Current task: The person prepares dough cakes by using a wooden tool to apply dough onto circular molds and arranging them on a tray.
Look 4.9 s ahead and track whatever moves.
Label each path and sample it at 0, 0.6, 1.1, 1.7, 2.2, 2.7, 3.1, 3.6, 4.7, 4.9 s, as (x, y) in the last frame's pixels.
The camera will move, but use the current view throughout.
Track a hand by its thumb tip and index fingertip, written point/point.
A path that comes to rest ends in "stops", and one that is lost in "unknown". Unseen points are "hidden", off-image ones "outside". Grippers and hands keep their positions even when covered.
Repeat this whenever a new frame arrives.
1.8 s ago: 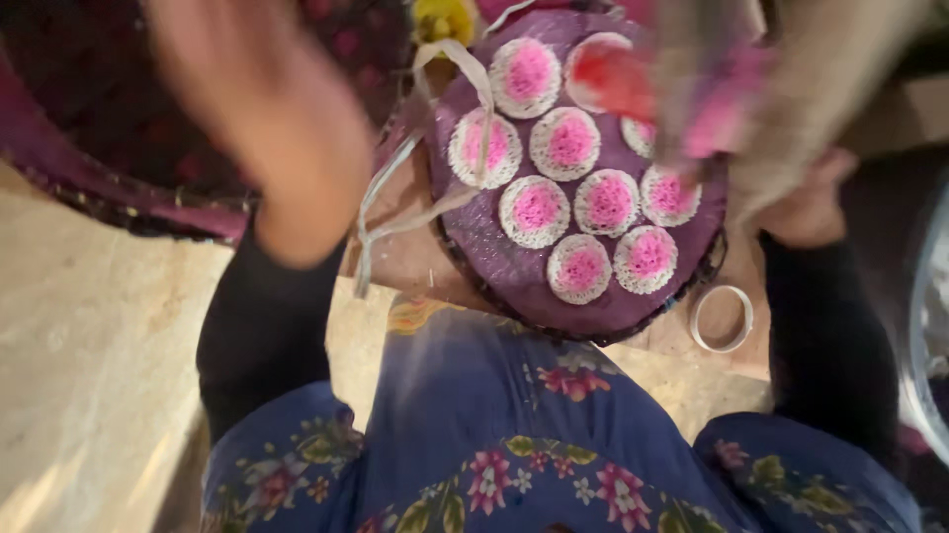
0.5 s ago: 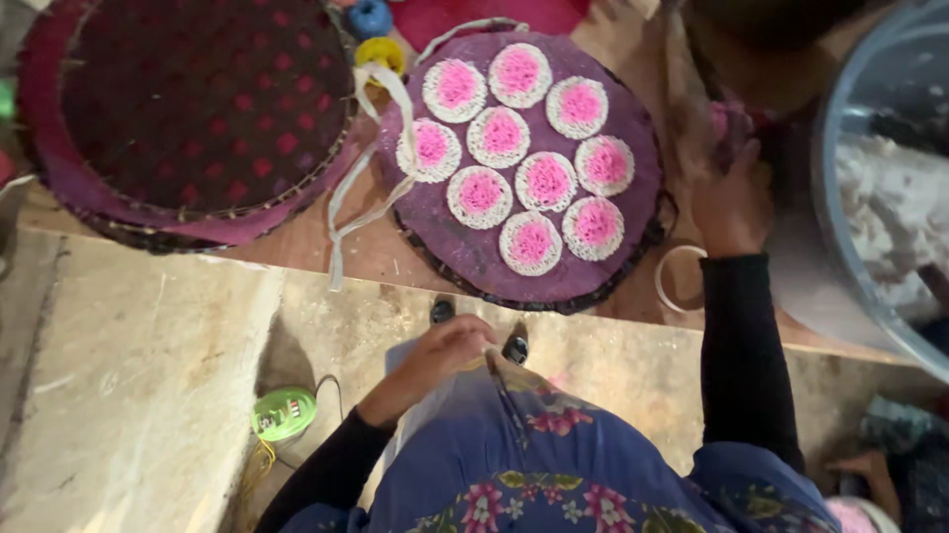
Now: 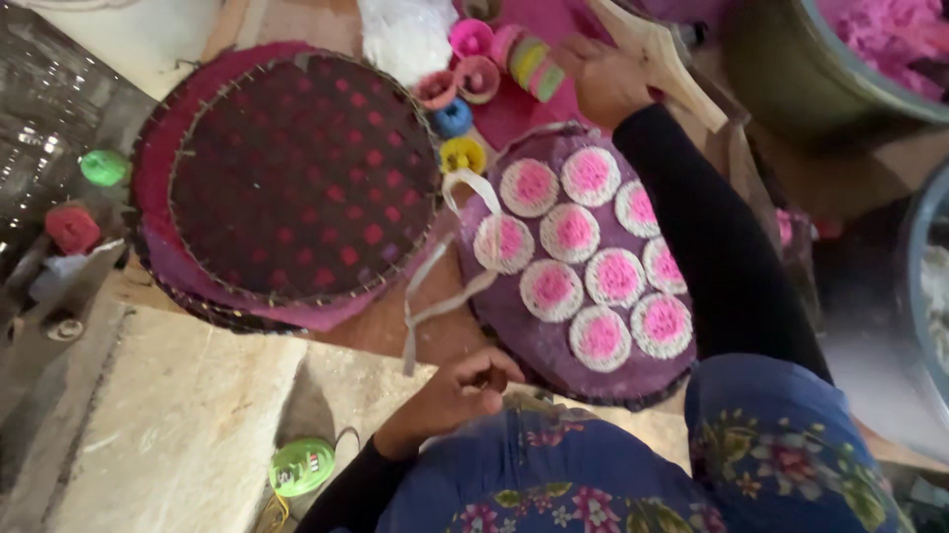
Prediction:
white strap: (452, 266) (452, 266) (452, 266) (452, 266) (452, 266) (452, 266) (452, 266) (452, 266) (398, 231) (372, 245)
pink plastic cup mold: hidden hidden (555, 248) (543, 143) stops
green plastic cup mold: (546, 77) (526, 85) (575, 239) (565, 134) (643, 111) (700, 211) (674, 211) stops
green plastic cup mold with dark inside: hidden hidden hidden (511, 320) (512, 326) (562, 344) (629, 382) (650, 373) (625, 374) (625, 374)
yellow plastic cup mold: (525, 59) (503, 88) (530, 256) (490, 336) (512, 346) (535, 355) (591, 391) (564, 363) (472, 293) (465, 296)
left hand: (498, 401)/(512, 383) (493, 385)/(509, 367) (489, 271)/(526, 254) (480, 304)/(521, 302) (477, 309)/(519, 301) (534, 322)/(571, 322) (597, 358)/(630, 353) (546, 347)/(577, 340) (401, 295)/(392, 280) (351, 309)/(355, 303)
right hand: (578, 78)/(553, 54) (534, 75)/(534, 66) (570, 234)/(547, 222) (573, 122)/(573, 112) (673, 108)/(668, 99) (711, 229)/(713, 200) (642, 356)/(638, 342) (656, 354)/(660, 347) (477, 282)/(479, 269) (545, 316)/(548, 304)

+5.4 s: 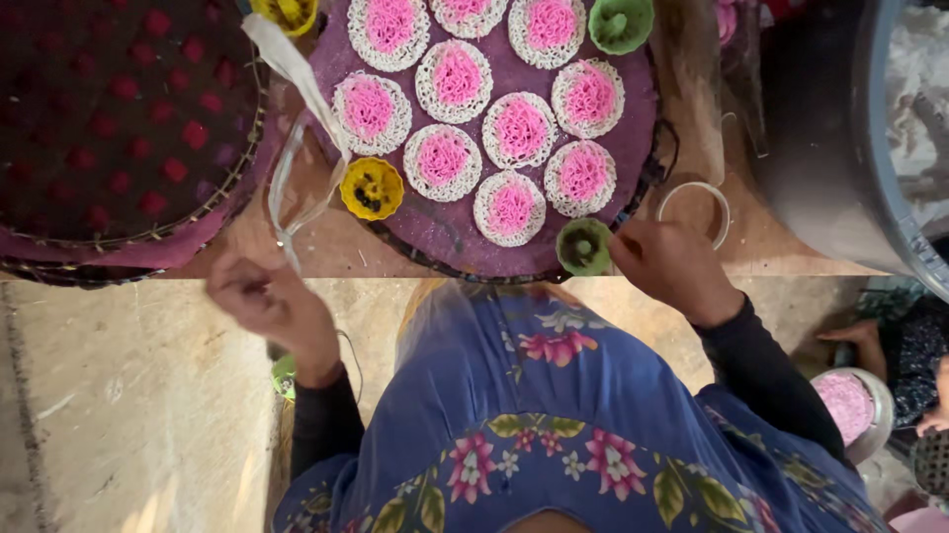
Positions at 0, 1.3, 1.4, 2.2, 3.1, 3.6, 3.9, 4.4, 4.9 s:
purple-lined tray of pink and white cakes: (486, 116) (486, 116) (486, 116) (486, 116) (486, 116) (486, 116) (486, 116) (503, 101) (479, 111)
stack of woven trays and cloths: (111, 111) (111, 68) (87, 77) outside hidden hidden hidden hidden hidden
white strap: (304, 141) (304, 141) (304, 141) (304, 141) (304, 141) (304, 141) (304, 141) (304, 141) (194, 109)
left hand: (270, 256)/(238, 250) (66, 242)/(89, 241) (57, 246)/(82, 246) (23, 291)/(50, 263) (346, 173)/(322, 139) (341, 96)/(338, 90) (328, 99)/(334, 98) (308, 91)/(319, 98) (198, 152)/(266, 138)
right hand: (610, 242)/(627, 247) (216, 205)/(219, 230) (217, 180)/(208, 208) outside unknown

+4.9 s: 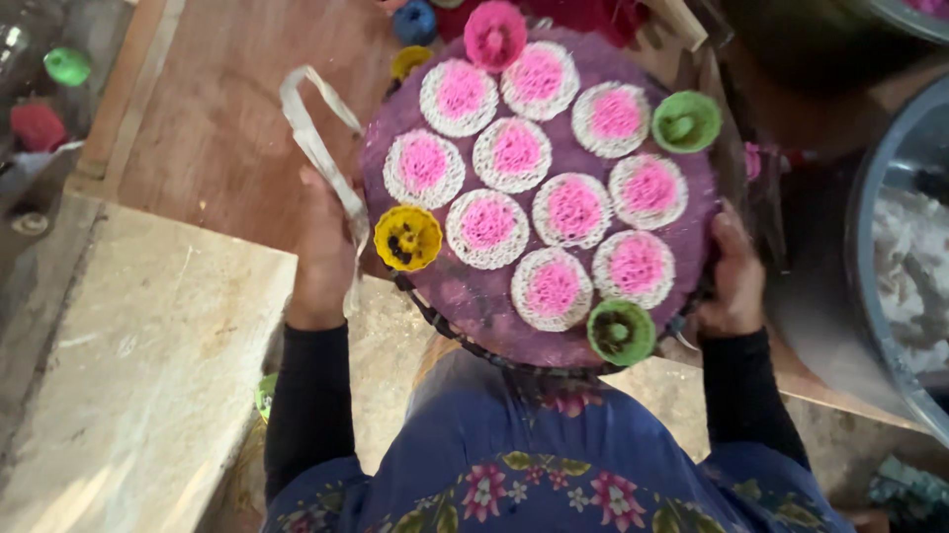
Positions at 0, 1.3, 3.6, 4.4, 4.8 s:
purple-lined tray of pink and white cakes: (537, 195) (40, 25) (51, 38) stops
dark woven bamboo tray: hidden hidden outside (537, 281) (524, 184)
round crimson cloth: (571, 18) (571, 18) (571, 18) (500, 13) outside
right hand: (722, 214)/(701, 186) outside outside (555, 392)/(575, 376) (514, 298)/(534, 285)

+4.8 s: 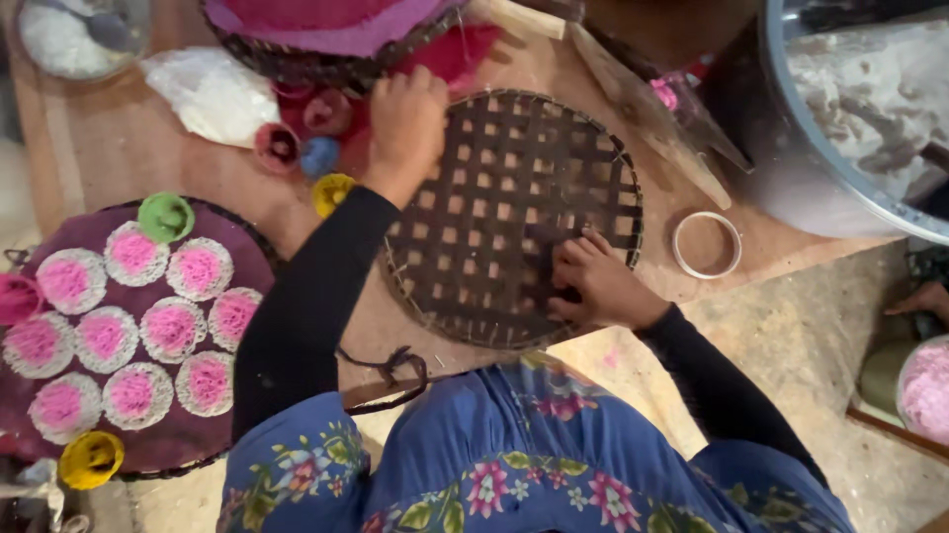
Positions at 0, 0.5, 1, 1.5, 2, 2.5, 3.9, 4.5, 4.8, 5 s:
dark woven bamboo tray: (512, 219) (520, 198) (520, 198) (520, 198) (520, 198) (520, 198) (369, 222) (429, 252) (404, 190) (404, 190)
round crimson cloth: (430, 67) (438, 108) (461, 23) (500, 156) (513, 197) (513, 197) (510, 195) (552, 185) (535, 177) (535, 177)
pale wooden press plunger: (519, 18) (544, 40) outside (505, 12) (536, 71) (586, 110) (313, 327) (247, 320) (274, 293) (273, 300)
wooden press barrel with dark handles: (564, 9) (542, 13) (555, 19) (568, 25) (581, 30) hidden (438, 241) (440, 181) (467, 180) (458, 192)
olive plastic cup mold: (364, 95) (364, 95) (364, 95) (364, 95) (409, 189) (357, 216) stops
salmon plastic cup mold: hidden (372, 77) (372, 77) (372, 77) (416, 119) hidden (307, 124) stops
left hand: (436, 113)/(434, 99) (471, 152)/(473, 144) (434, 91)/(434, 84) (560, 276)/(561, 264) (499, 214)/(496, 154) (342, 172)/(356, 139) (352, 281)/(317, 251) (324, 284)/(312, 265) (354, 289)/(342, 269) (356, 292)/(337, 270)
right hand: (555, 308)/(565, 289) (552, 85)/(565, 16) outside (563, 19)/(578, 22) (613, 74)/(618, 36) (651, 160)/(671, 107) (618, 171)/(618, 161) (644, 221)/(658, 205) (580, 296)/(590, 238) (552, 316)/(547, 271)

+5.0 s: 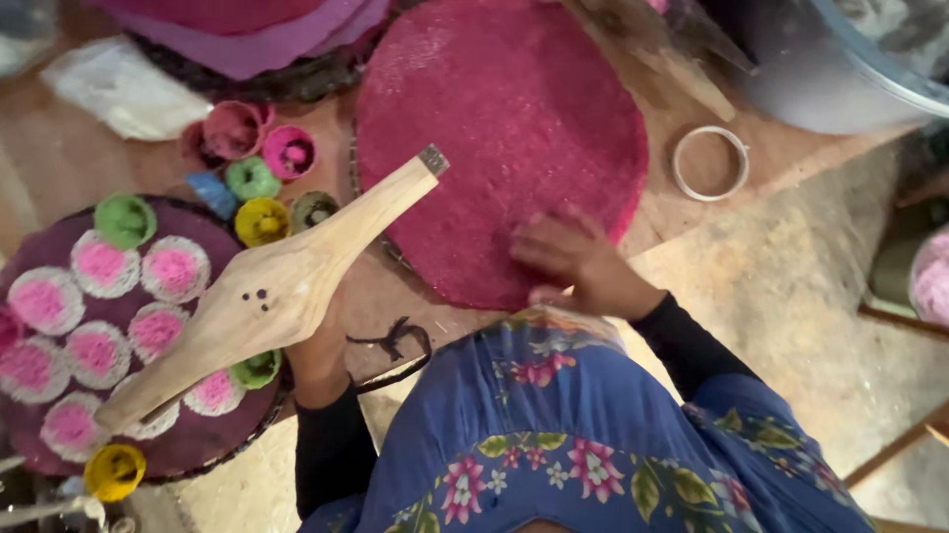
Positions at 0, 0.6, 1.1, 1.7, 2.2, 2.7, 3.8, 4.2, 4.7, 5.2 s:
pale wooden press plunger: (261, 299) (288, 269) (430, 270) (571, 135) (940, 54) (426, 47) (370, 50) (407, 21) outside (235, 7)
wooden press barrel with dark handles: (432, 158) (479, 158) (178, 325) (479, 272) (528, 276) (438, 316) (415, 259) (446, 234) (538, 115) (440, 121)
white plastic ring: (709, 163) (526, 208) hidden hidden hidden (439, 239) stops
wooden-handled dough spatula: hidden hidden hidden outside outside outside outside outside (873, 92) (561, 169)
left hand: (339, 283)/(315, 263) (347, 270)/(328, 248) (469, 252)/(483, 227) (477, 276)/(467, 235) (523, 282)/(529, 230) (426, 248)/(360, 190) (361, 232)/(322, 156) (427, 227)/(418, 169) (514, 59)/(508, 39) (418, 28)/(363, 14)
right hand: (545, 284)/(534, 237) (577, 249)/(565, 236) (522, 271)/(525, 218) (522, 171)/(548, 68) (886, 27)/outside (927, 20)/outside outside outside outside (699, 206)/(653, 132)

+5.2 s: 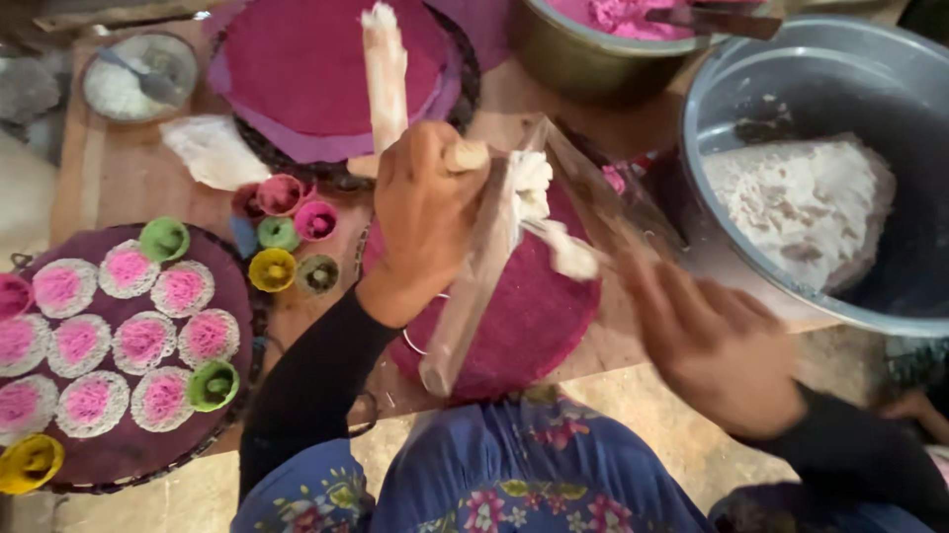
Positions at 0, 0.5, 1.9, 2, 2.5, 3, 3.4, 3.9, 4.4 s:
pale wooden press plunger: (397, 133) (413, 122) (495, 270) (507, 293) (618, 245) (582, 292) (531, 341) (558, 251) (469, 285)
wooden press barrel with dark handles: (501, 222) (492, 190) (330, 215) (338, 226) (407, 298) (441, 352) (474, 373) (458, 306) (438, 317)
wooden-handled dough spatula: (586, 259) (503, 171) (855, 291) (812, 248) hidden hidden hidden hidden hidden
left hand: (501, 167)/(471, 153) (489, 154)/(449, 147) (397, 188)/(396, 172) (412, 197)/(415, 182) (435, 291)/(428, 267) (463, 360)/(451, 327) (498, 396)/(489, 364) (277, 271)/(335, 222) (260, 274)/(316, 244)
right hand: (665, 301)/(640, 249) (562, 274)/(551, 223) (746, 223)/(763, 201) (667, 244)/(684, 218) (644, 277)/(588, 252) (560, 396)/(562, 262) (542, 430)/(529, 300) (617, 291)/(599, 301) (545, 275)/(539, 304)

